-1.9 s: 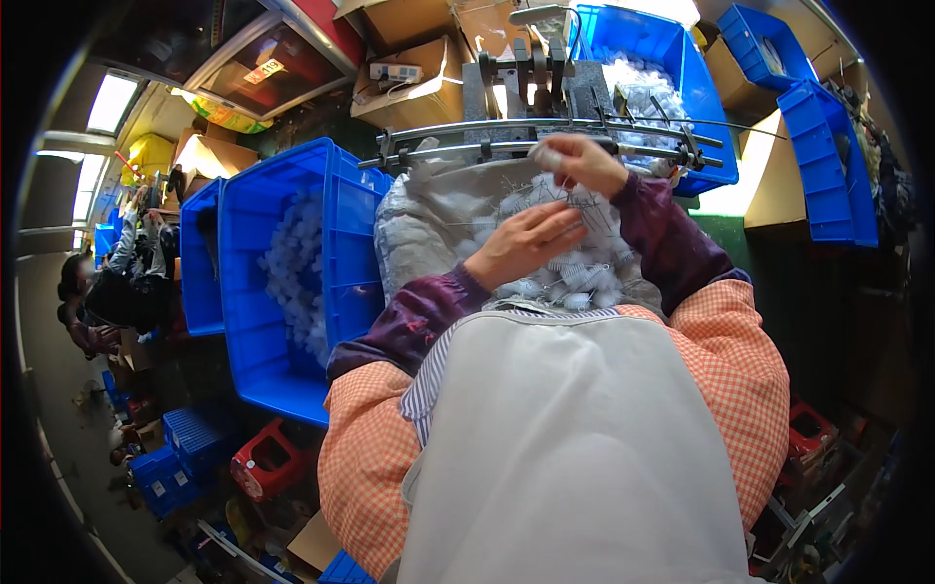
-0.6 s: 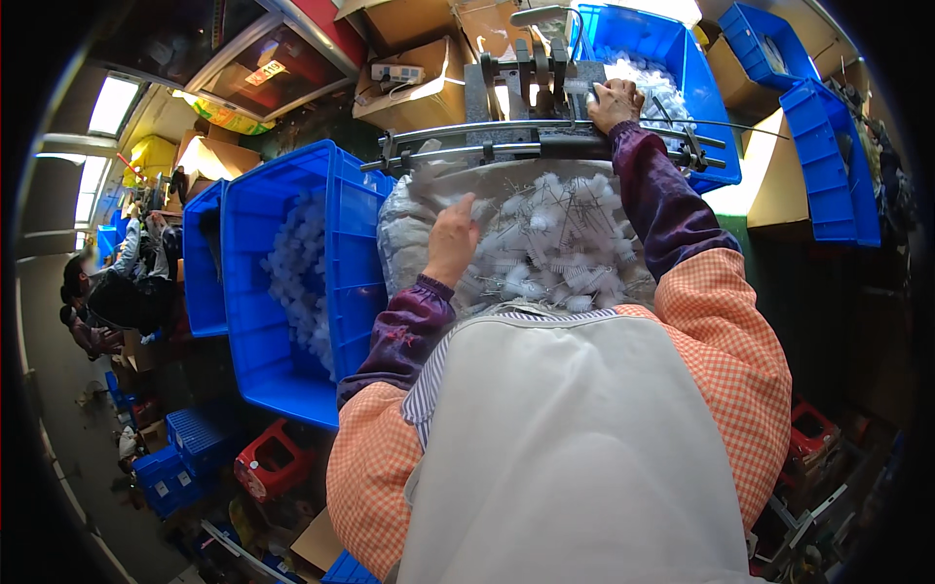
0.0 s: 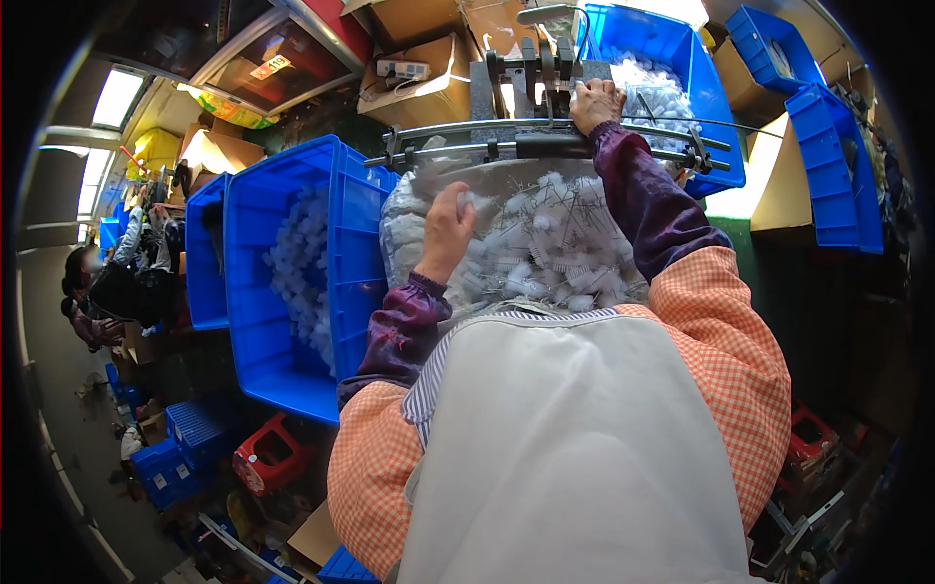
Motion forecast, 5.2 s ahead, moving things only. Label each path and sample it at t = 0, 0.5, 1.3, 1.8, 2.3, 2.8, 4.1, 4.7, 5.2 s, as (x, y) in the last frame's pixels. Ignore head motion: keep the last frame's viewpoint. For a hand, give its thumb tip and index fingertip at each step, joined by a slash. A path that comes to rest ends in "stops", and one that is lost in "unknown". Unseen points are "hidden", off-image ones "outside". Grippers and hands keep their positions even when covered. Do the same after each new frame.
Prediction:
white bristle brush on wire stem: (465, 203) (451, 199) (571, 108) (580, 93) (580, 96) (567, 96) hidden hidden hidden
white bristle brush on wire stem: hidden hidden hidden hidden (502, 244) (486, 237) (580, 93) stops
white bristle brush on wire stem: hidden hidden hidden hidden hidden hidden (539, 206) (513, 208) (500, 208)
left hand: (469, 207)/(466, 188) (464, 198)/(459, 188) (514, 210)/(501, 192) (494, 253)/(492, 239) (490, 251)/(493, 235) (473, 240)/(476, 230) (536, 233)/(538, 215) (510, 216)/(506, 205) (496, 216)/(491, 203)
right hand: (574, 99)/(578, 89) (601, 96)/(601, 84) (575, 112)/(573, 105) (585, 88)/(583, 82) (593, 100)/(600, 90) (568, 97)/(572, 88) (586, 87)/(584, 82) stops

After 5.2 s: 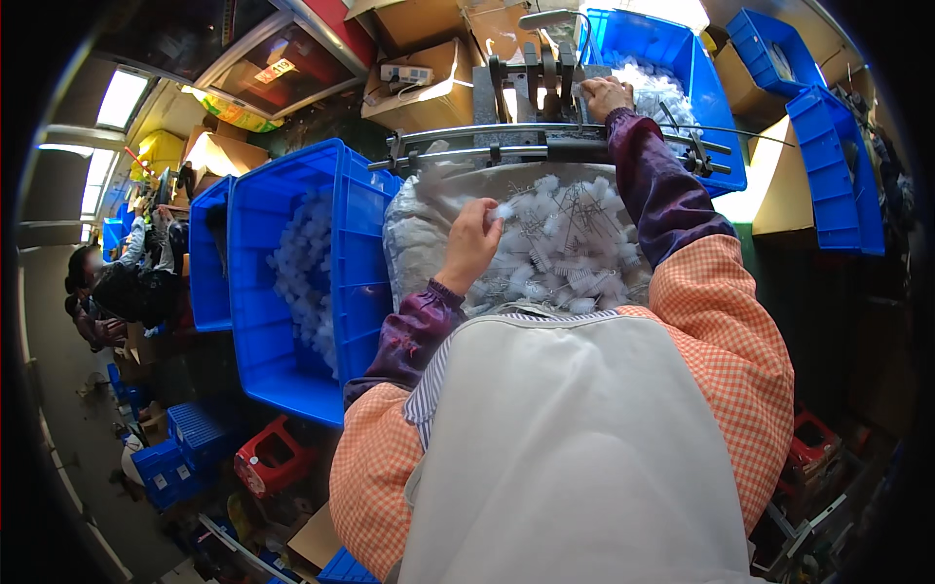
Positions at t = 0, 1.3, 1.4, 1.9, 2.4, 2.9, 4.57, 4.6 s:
white bristle brush on wire stem: (580, 95) (622, 78) (637, 77) hidden hidden hidden hidden hidden
white bristle brush on wire stem: (503, 212) (479, 206) (481, 205) (522, 197) (590, 101) (583, 96) (625, 78) (629, 77)
white bristle brush on wire stem: hidden hidden hidden hidden (530, 307) hidden (536, 209) (541, 207)
left hand: (498, 220)/(494, 207) (468, 205)/(469, 195) (469, 203)/(470, 192) (509, 196)/(511, 184) (537, 281)/(541, 279) (514, 325)/(524, 313) (528, 203)/(529, 194) (531, 200)/(531, 191)
right hand: (586, 92)/(585, 84) (627, 92)/(627, 84) (649, 93)/(652, 83) (533, 208)/(524, 186) (595, 98)/(594, 92) (589, 94)/(587, 88) (633, 88)/(639, 83) (644, 87)/(651, 80)

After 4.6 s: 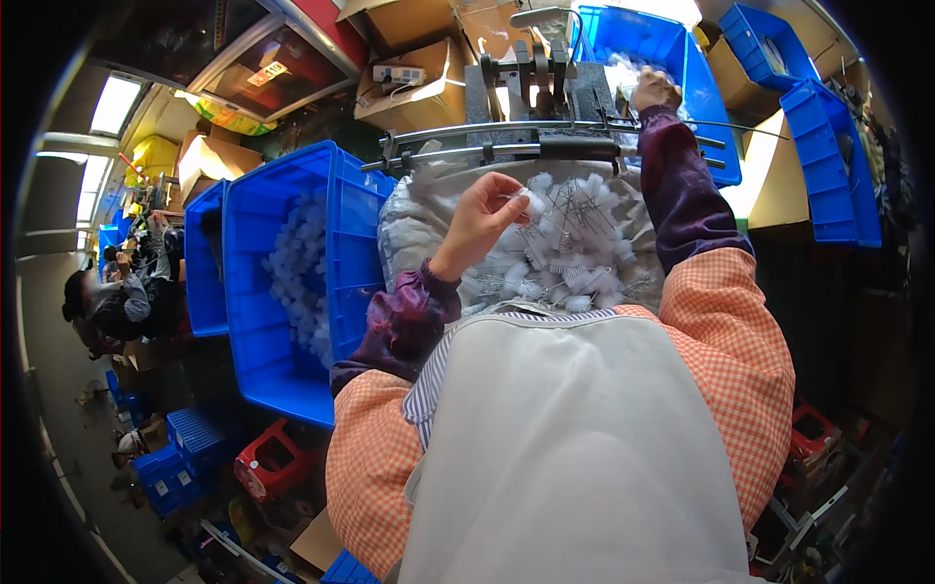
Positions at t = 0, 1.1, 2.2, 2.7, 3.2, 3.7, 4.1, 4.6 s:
white bristle brush on wire stem: (535, 206) (572, 93) (554, 96) (585, 96) hidden hidden hidden hidden
white bristle brush on wire stem: hidden hidden (513, 250) (498, 224) (544, 185) (576, 95) stops
white bristle brush on wire stem: hidden hidden hidden hidden hidden hidden (518, 272) (512, 242)
left hand: (524, 199)/(525, 190) (515, 287)/(514, 272) (502, 266)/(509, 253) (492, 225)/(485, 214) (536, 197)/(527, 183) (521, 289)/(514, 272) (520, 287)/(518, 275) (511, 253)/(507, 240)
right hand: (637, 83)/(645, 77) (575, 90)/(576, 84) (555, 100)/(561, 91) (595, 93)/(600, 88) (563, 174)/(549, 162) (583, 90)/(581, 84) (579, 91)/(579, 85) (574, 89)/(576, 83)

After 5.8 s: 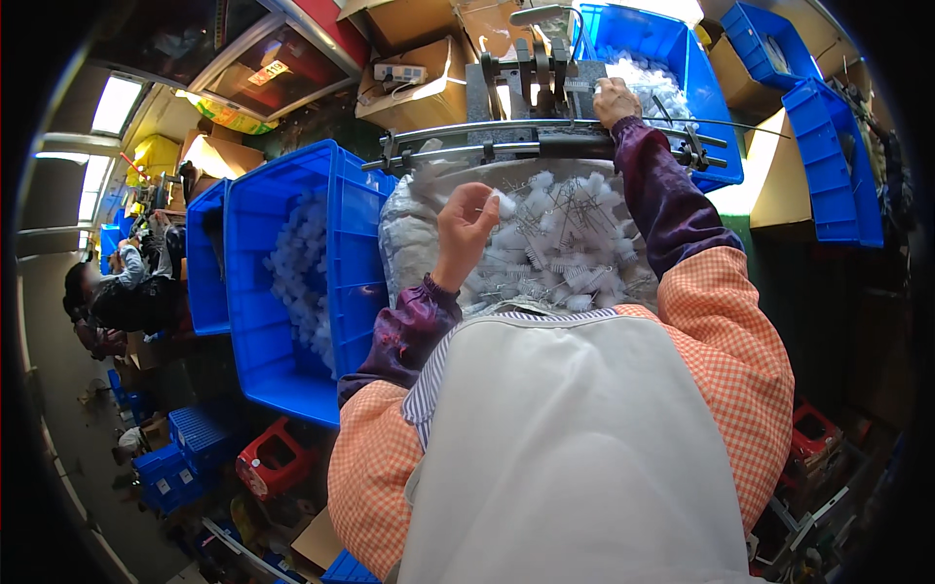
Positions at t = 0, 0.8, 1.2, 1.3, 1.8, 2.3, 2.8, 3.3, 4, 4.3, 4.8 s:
white bristle brush on wire stem: (504, 206) (574, 106) (575, 94) (574, 94) (574, 92) (575, 92) (562, 95) (579, 97) hidden hidden hidden
grey woven sack: (413, 234) (413, 234) (413, 234) (413, 234) (413, 234) (413, 234) (413, 234) (413, 234) (413, 234) (419, 270) (413, 276)
left hand: (495, 201)/(491, 194) (521, 235)/(513, 217) (510, 288)/(515, 274) (512, 284)/(515, 271) (479, 245)/(462, 229) (486, 253)/(476, 242) (499, 241)/(488, 236) (489, 253)/(486, 250) (496, 305)/(480, 283) (502, 329)/(495, 307) (470, 335)/(469, 319)
right hand: (595, 94)/(597, 86) (577, 110)/(575, 103) (584, 89)/(583, 83) (583, 88)/(582, 82) (581, 88)/(582, 82) (583, 87)/(584, 80) (563, 97)/(572, 90) (591, 96)/(596, 87) (609, 163)/(605, 145) (585, 287)/(573, 255) (581, 280)/(566, 235)

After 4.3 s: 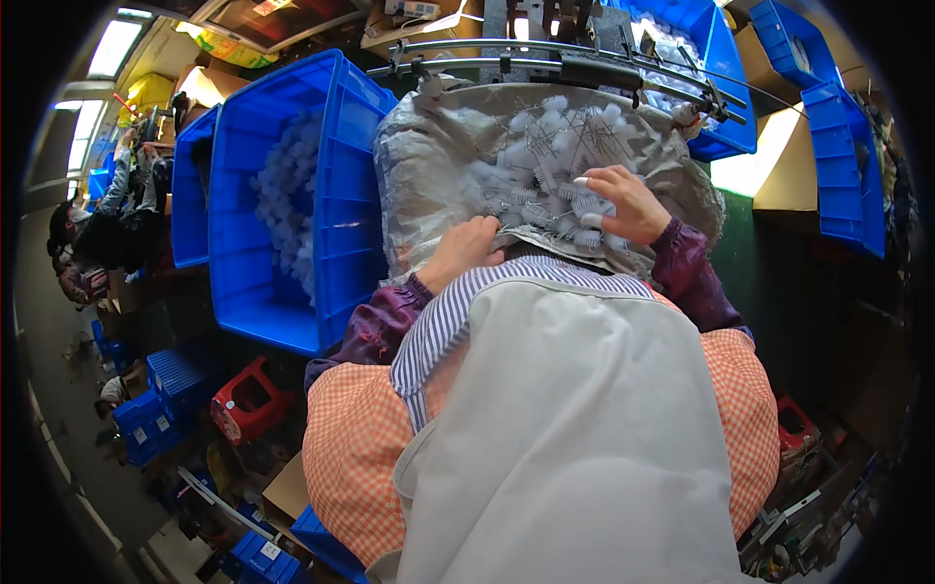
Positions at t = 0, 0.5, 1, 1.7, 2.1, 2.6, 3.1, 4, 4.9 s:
white bristle brush on wire stem: hidden hidden hidden (472, 154) (516, 158) (615, 59) (602, 40) (600, 36) (597, 35)
grey woven sack: (418, 178) (411, 182) (406, 177) (409, 161) stops
left hand: (501, 253)/(495, 229) (469, 249)/(469, 233) (452, 259)/(451, 242) (425, 153)/(433, 150) (467, 152)/(477, 144) (509, 178)/(523, 161) (482, 141)/(483, 136) (499, 141)/(499, 135) (492, 144)/(492, 140)
right hand: (594, 216)/(585, 182) (591, 208)/(580, 159) (531, 130)/(535, 112) (497, 178)/(484, 126) (558, 150)/(546, 113) (611, 59)/(601, 58) (610, 34)/(608, 28) (599, 32)/(603, 29) (598, 30)/(598, 27)

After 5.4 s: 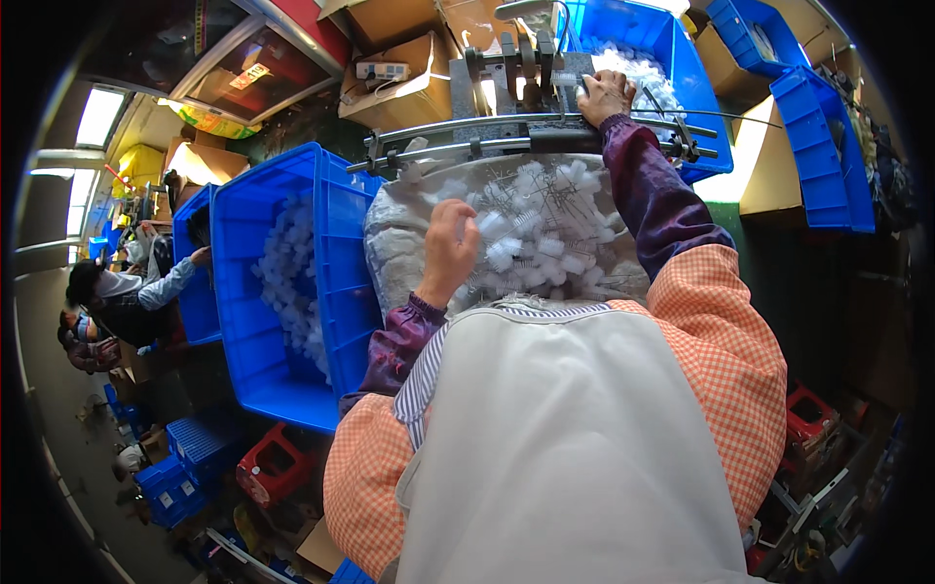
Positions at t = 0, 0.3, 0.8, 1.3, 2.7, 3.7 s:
white bristle brush on wire stem: (567, 89) (554, 89) (569, 91) (609, 64) hidden hidden
white bristle brush on wire stem: (488, 222) (464, 212) (448, 201) (510, 176) (562, 84) (543, 90)
white bristle brush on wire stem: hidden hidden hidden hidden (508, 212) (504, 187)
left hand: (468, 220)/(469, 212) (468, 204)/(470, 198) (459, 190)/(460, 181) (500, 174)/(501, 165) (514, 212)/(511, 202) (497, 181)/(496, 174)
right hand: (581, 92)/(587, 81) (553, 92)/(557, 82) (575, 94)/(577, 80) (623, 73)/(627, 60) (566, 82)/(569, 76) (543, 90)/(550, 84)

